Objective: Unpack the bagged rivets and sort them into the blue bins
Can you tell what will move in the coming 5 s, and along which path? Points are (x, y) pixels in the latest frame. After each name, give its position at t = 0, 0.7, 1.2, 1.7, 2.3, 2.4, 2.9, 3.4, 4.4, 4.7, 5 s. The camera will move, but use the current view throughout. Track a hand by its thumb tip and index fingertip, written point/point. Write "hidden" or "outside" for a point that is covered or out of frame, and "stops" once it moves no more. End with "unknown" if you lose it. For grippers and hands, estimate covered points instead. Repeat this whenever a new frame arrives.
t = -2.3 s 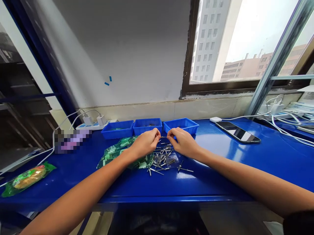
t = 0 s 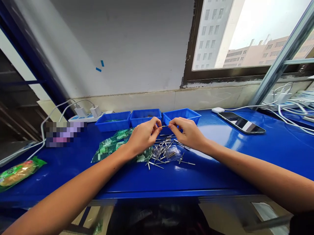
silver blind rivet: (165, 126) (180, 112) hidden hidden hidden hidden hidden hidden hidden hidden hidden
silver blind rivet: hidden hidden hidden (165, 129) (166, 128) (166, 129) (166, 127) (182, 113) hidden hidden hidden
left hand: (161, 129)/(161, 127) (166, 138)/(165, 139) (163, 135)/(164, 136) (160, 130)/(162, 131) (162, 129)/(163, 129) (162, 130)/(162, 129) (160, 130)/(160, 131) (169, 140)/(168, 140) (146, 140)/(143, 141) (157, 145)/(151, 145) (166, 148)/(162, 146)
right hand: (170, 125)/(171, 131) (183, 113)/(184, 118) (181, 117)/(180, 119) (169, 130)/(167, 131) (169, 129)/(170, 133) (169, 129)/(172, 134) (170, 129)/(168, 128) (185, 113)/(185, 115) (167, 144)/(166, 144) (174, 148)/(169, 144) (177, 155)/(170, 149)

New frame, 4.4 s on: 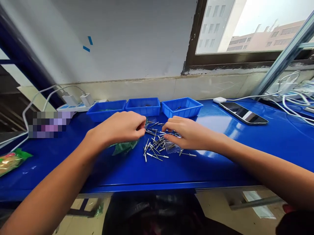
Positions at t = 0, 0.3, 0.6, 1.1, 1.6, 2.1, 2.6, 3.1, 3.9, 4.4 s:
small clear bag of rivets: (172, 146) (172, 146) (171, 143) (169, 125) (160, 124) (167, 117) (167, 117) (164, 113) (170, 110) (163, 117)
left hand: (142, 131)/(138, 133) (154, 136)/(148, 137) (164, 140)/(160, 138) (165, 131)/(162, 126) (162, 120)/(161, 111) (163, 121)/(165, 121) (167, 134)/(168, 132) (163, 114)/(160, 120) (160, 117)/(161, 102) (164, 123)/(163, 127)
right hand: (165, 136)/(163, 135) (172, 140)/(167, 135) (175, 147)/(168, 141) (177, 123)/(174, 126) (169, 126)/(164, 129) (168, 118)/(172, 131) (169, 114)/(165, 119) (176, 118)/(163, 116) (174, 109)/(170, 116) (166, 120)/(166, 123)

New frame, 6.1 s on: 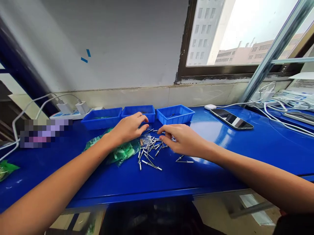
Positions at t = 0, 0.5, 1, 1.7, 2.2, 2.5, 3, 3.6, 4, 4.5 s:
small clear bag of rivets: (145, 140) (145, 140) (145, 140) (156, 124) (157, 128) (159, 125) (158, 126) (161, 126) (163, 125) (159, 123)
left hand: (148, 125)/(148, 123) (145, 137)/(144, 136) (141, 138)/(140, 138) (153, 126)/(152, 128) (156, 134)/(155, 138) (157, 132)/(156, 135) (159, 127)/(158, 126) (161, 126)/(162, 123) (163, 125)/(157, 126) (163, 126)/(153, 124)
right hand: (162, 137)/(158, 135) (161, 139)/(158, 139) (161, 142)/(156, 143) (159, 132)/(158, 135) (160, 131)/(160, 134) (161, 128)/(162, 132) (161, 128)/(160, 129) (166, 127)/(166, 127) (165, 128)/(165, 130) (164, 126)/(162, 129)

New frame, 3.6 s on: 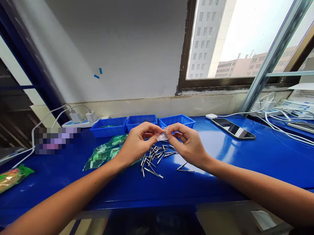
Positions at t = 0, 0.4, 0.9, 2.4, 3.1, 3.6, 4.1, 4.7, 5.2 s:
left hand: (162, 136)/(163, 133) (164, 135)/(159, 136) (164, 136)/(155, 134) (164, 140)/(161, 139) (161, 137)/(160, 135) (163, 138)/(161, 141) (163, 138)/(159, 140) (159, 137)/(154, 136) (161, 135)/(159, 132)
right hand: (167, 136)/(167, 137) (166, 138)/(167, 139) (165, 136)/(163, 138) (163, 139)/(163, 138) (161, 142)/(165, 144) (162, 143)/(166, 144) (161, 140)/(163, 143) (161, 142)/(160, 146) (160, 136)/(164, 136)

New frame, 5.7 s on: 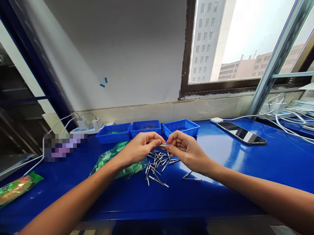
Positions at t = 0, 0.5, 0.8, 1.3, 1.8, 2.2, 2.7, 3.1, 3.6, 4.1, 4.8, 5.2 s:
small clear bag of rivets: (164, 145) (164, 148) (163, 146) (165, 146) (165, 146) (165, 147) (151, 138) (138, 126) hidden hidden hidden hidden
left hand: (163, 141)/(166, 145) (165, 146)/(164, 150) (166, 143)/(164, 148) (166, 144)/(165, 146) (162, 145)/(164, 147) (164, 148)/(162, 150) (146, 137)/(148, 138) (137, 127)/(135, 123) (154, 146)/(155, 146) (153, 146)/(153, 148) (157, 148)/(162, 147) (160, 144)/(162, 140)
right hand: (165, 146)/(168, 145) (165, 149)/(167, 149) (165, 147)/(164, 144) (167, 148)/(168, 153) (166, 146)/(174, 155) (167, 148)/(175, 157) (168, 146)/(169, 152) (167, 153)/(166, 157) (168, 155)/(166, 159) (167, 156)/(165, 160) (170, 144)/(166, 140) (171, 141)/(169, 143)

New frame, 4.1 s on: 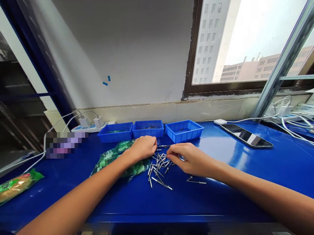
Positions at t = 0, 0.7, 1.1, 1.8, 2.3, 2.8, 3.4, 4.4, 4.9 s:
silver blind rivet: hidden (168, 143) (167, 142) (169, 143) (192, 118) hidden hidden hidden hidden
left hand: (155, 146)/(155, 148) (161, 149)/(166, 147) (164, 145)/(165, 141) (166, 144)/(165, 146) (155, 147)/(155, 146) (155, 149)/(154, 151) (161, 147)/(162, 150) (165, 146)/(163, 148) (163, 145)/(161, 147)
right hand: (171, 157)/(168, 161) (174, 145)/(169, 141) (175, 142)/(173, 144) (173, 146)/(170, 146) (196, 117)/(194, 120) (193, 124)/(190, 126) (172, 147)/(169, 148) (172, 145)/(171, 148) (173, 143)/(174, 147)

